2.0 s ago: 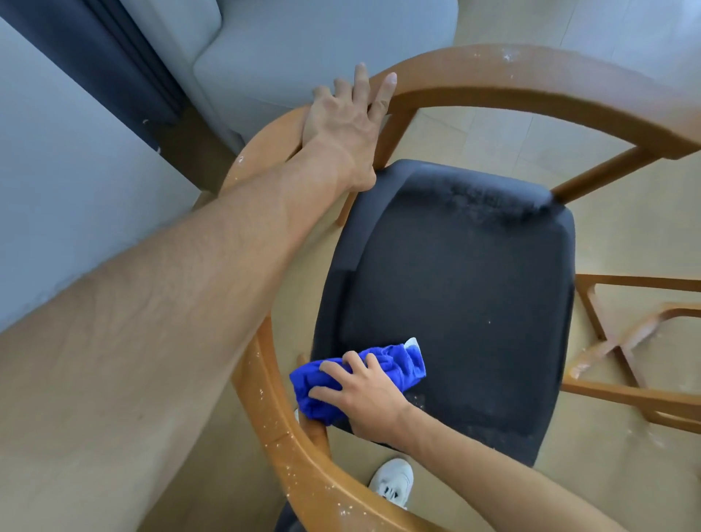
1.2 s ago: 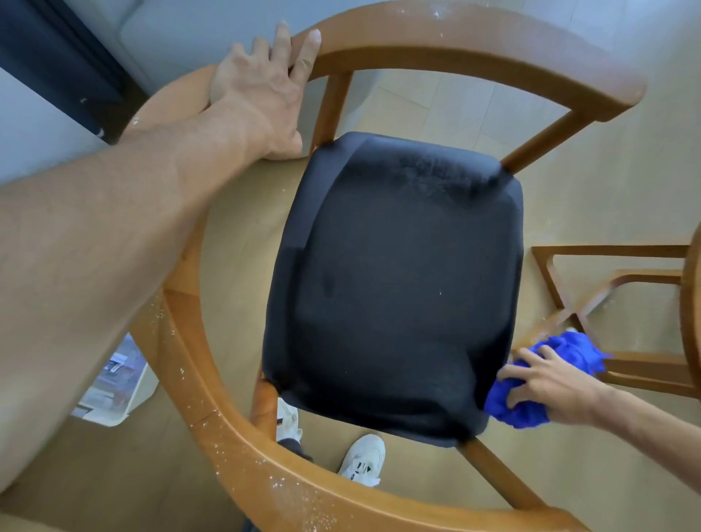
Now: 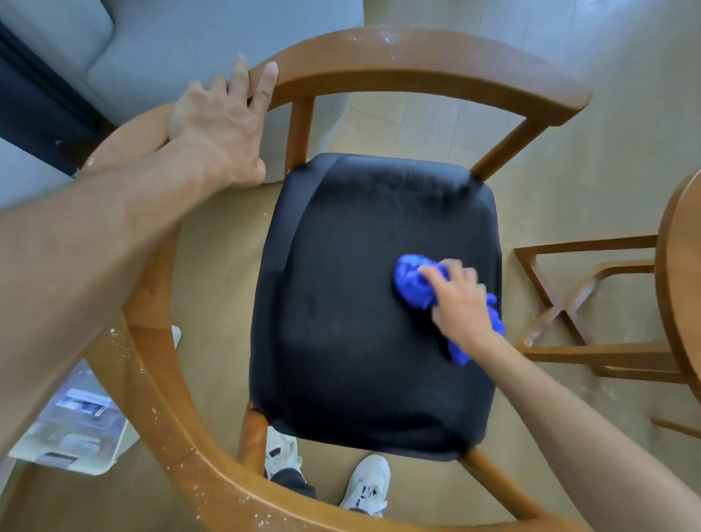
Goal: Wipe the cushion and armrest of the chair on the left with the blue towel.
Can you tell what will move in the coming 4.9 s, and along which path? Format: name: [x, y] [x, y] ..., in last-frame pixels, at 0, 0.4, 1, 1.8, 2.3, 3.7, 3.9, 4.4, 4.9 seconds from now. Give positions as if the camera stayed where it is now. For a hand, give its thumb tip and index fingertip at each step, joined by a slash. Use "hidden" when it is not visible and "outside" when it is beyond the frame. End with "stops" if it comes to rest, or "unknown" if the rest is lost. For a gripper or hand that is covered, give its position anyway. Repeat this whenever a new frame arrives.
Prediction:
blue towel: [444, 301] [360, 367] [417, 288] [428, 235] [437, 233] [437, 242] [443, 220] [450, 243] [477, 192]
left hand: [261, 149]/[270, 56] [262, 154]/[270, 56] [374, 210]/[356, 198] [394, 211]/[417, 189] [438, 198]/[420, 180] [317, 178]/[328, 186] [334, 177]/[334, 182] [349, 180]/[354, 170] [461, 188]/[497, 152]
right hand: [447, 304]/[427, 275] [370, 372]/[352, 337] [408, 296]/[425, 252] [476, 212]/[463, 191] [472, 212]/[460, 189] [562, 240]/[534, 232] [557, 242]/[543, 229] [560, 243]/[559, 224] [492, 192]/[516, 153]

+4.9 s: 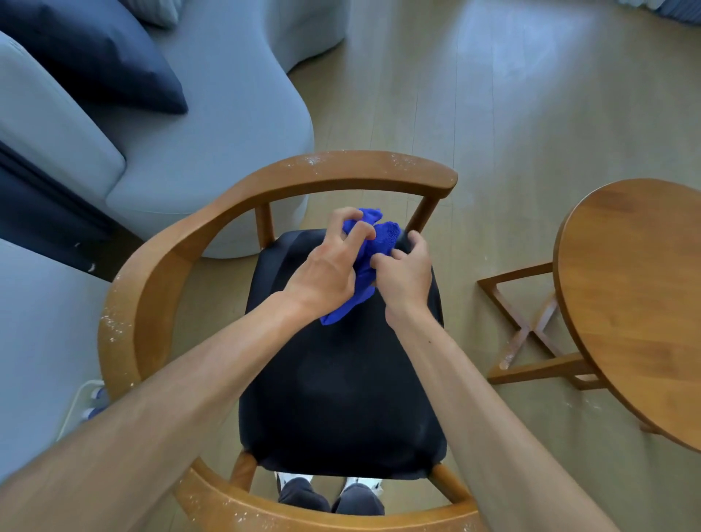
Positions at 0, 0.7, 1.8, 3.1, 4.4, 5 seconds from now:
blue towel: [365, 261] [374, 278] [361, 286] [348, 313] [385, 251] [392, 255]
left hand: [351, 261]/[368, 237] [352, 308]/[345, 285] [355, 274]/[357, 269] [294, 310]/[287, 292] [284, 308]/[277, 286] [284, 308]/[276, 287]
right hand: [375, 260]/[389, 232] [390, 263]/[412, 248] [350, 247]/[358, 274] [345, 305]/[365, 275] [380, 243]/[383, 217] [393, 249]/[396, 226]

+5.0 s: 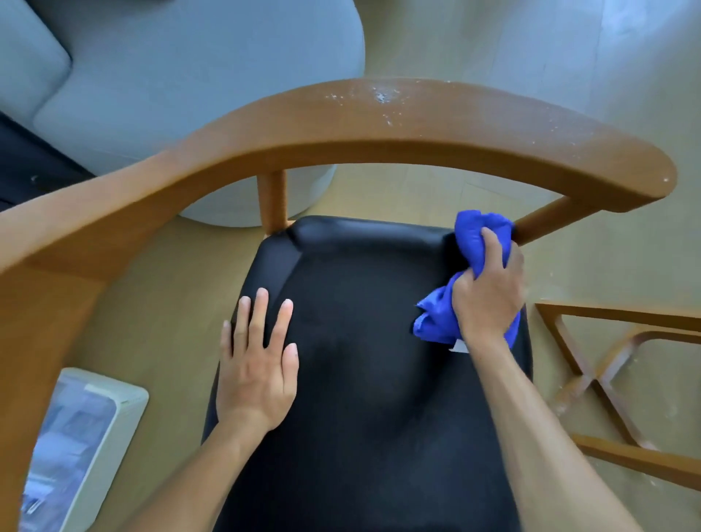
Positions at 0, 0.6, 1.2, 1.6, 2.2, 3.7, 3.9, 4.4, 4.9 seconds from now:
blue towel: [471, 283] [295, 263] [295, 308] [445, 318] [445, 429] [465, 465] outside outside hidden
left hand: [286, 345]/[278, 304] [254, 394]/[238, 366] [215, 423]/[198, 396] [281, 355]/[262, 309] [332, 367]/[297, 301] [293, 467]/[302, 394] [278, 490]/[282, 420] outside unknown
right hand: [476, 275]/[486, 235] [285, 261]/[250, 234] [292, 326]/[256, 298] [458, 327]/[425, 296] [466, 433]/[428, 427] [480, 485]/[449, 428] outside outside unknown

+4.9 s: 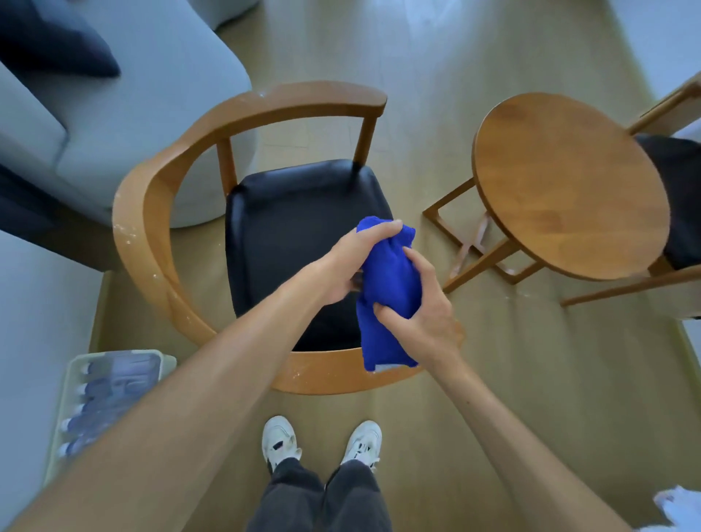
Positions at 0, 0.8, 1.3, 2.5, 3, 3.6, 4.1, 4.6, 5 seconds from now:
blue towel: [388, 292] [263, 369] [270, 373] [257, 358] [273, 361] [297, 367] [361, 365] [206, 335] [145, 236]
left hand: [402, 227]/[396, 244] [255, 274]/[246, 270] [289, 329]/[284, 317] [278, 356]/[273, 344] [303, 355]/[296, 345] [322, 348]/[312, 337] [397, 346]/[385, 336] [232, 334]/[227, 323] [170, 238]/[173, 230]
right hand: [377, 304]/[400, 250] [238, 383]/[259, 350] [331, 364]/[321, 330] [348, 336]/[342, 334] [350, 338]/[343, 338] [425, 317]/[420, 329] [425, 316]/[422, 331] [340, 326]/[351, 346] [237, 319]/[249, 351]

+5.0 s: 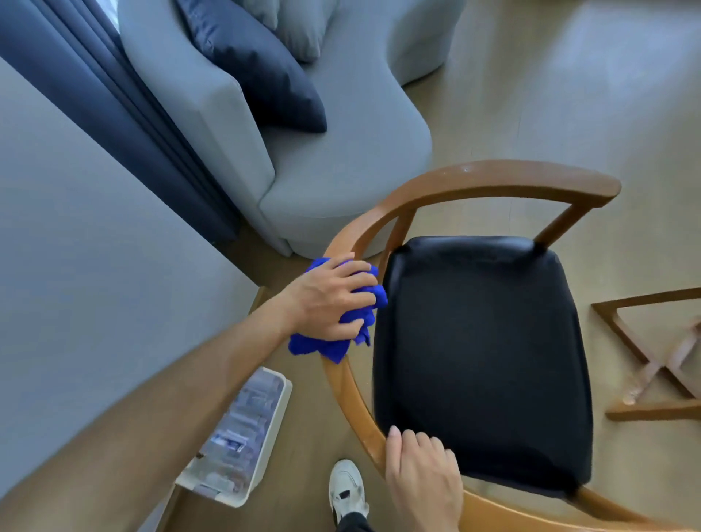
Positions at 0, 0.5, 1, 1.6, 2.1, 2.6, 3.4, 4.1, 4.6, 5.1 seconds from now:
blue towel: [338, 307] [343, 302] [365, 243] [350, 255] [375, 215] [389, 204] [581, 179] [602, 204] [566, 179] [598, 167]
left hand: [362, 317]/[362, 305] [360, 308]/[369, 293] [378, 222]/[381, 211] [326, 243]/[314, 242] [335, 246]/[317, 245] [360, 219]/[355, 221] [404, 188]/[392, 201] stops
right hand: [405, 425]/[405, 461] [396, 429]/[403, 464] [390, 344]/[391, 338] [344, 264]/[344, 235] [373, 178]/[382, 191] [358, 205]/[361, 196] [559, 158]/[573, 160] [613, 170]/[613, 179] [535, 159]/[548, 159] [604, 137]/[610, 140]

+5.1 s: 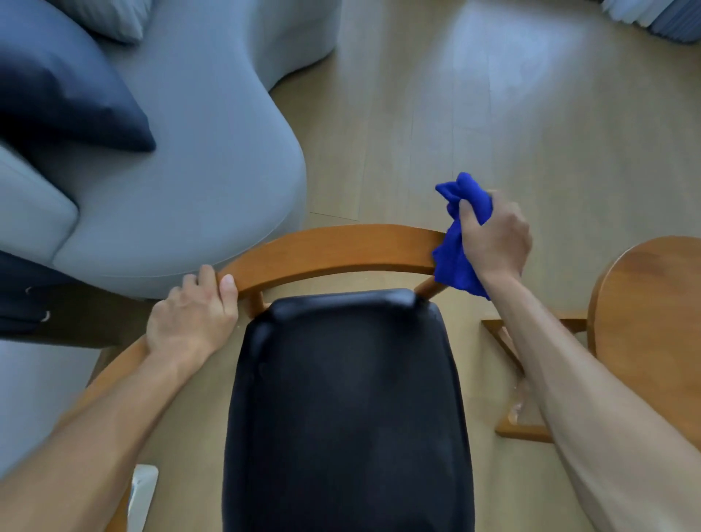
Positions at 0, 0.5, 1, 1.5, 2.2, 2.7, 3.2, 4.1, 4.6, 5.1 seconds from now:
blue towel: [464, 236] [302, 252] [346, 244] [459, 266] [261, 404] [258, 396] outside outside [314, 499] [443, 427]
left hand: [225, 273]/[209, 288] [223, 277]/[207, 288] [222, 275]/[209, 285] [220, 288]/[209, 261] [223, 279]/[214, 251] [224, 283]/[215, 257] [224, 281]/[217, 256] [226, 278]/[218, 256] [227, 278]/[217, 260] [225, 279]/[216, 263]
right hand: [468, 202]/[477, 201] [259, 245]/[276, 222] [301, 232]/[324, 221] [435, 243]/[456, 232] [250, 436]/[241, 415] [243, 419]/[236, 390] outside outside outside/[317, 511] [445, 457]/[445, 419]

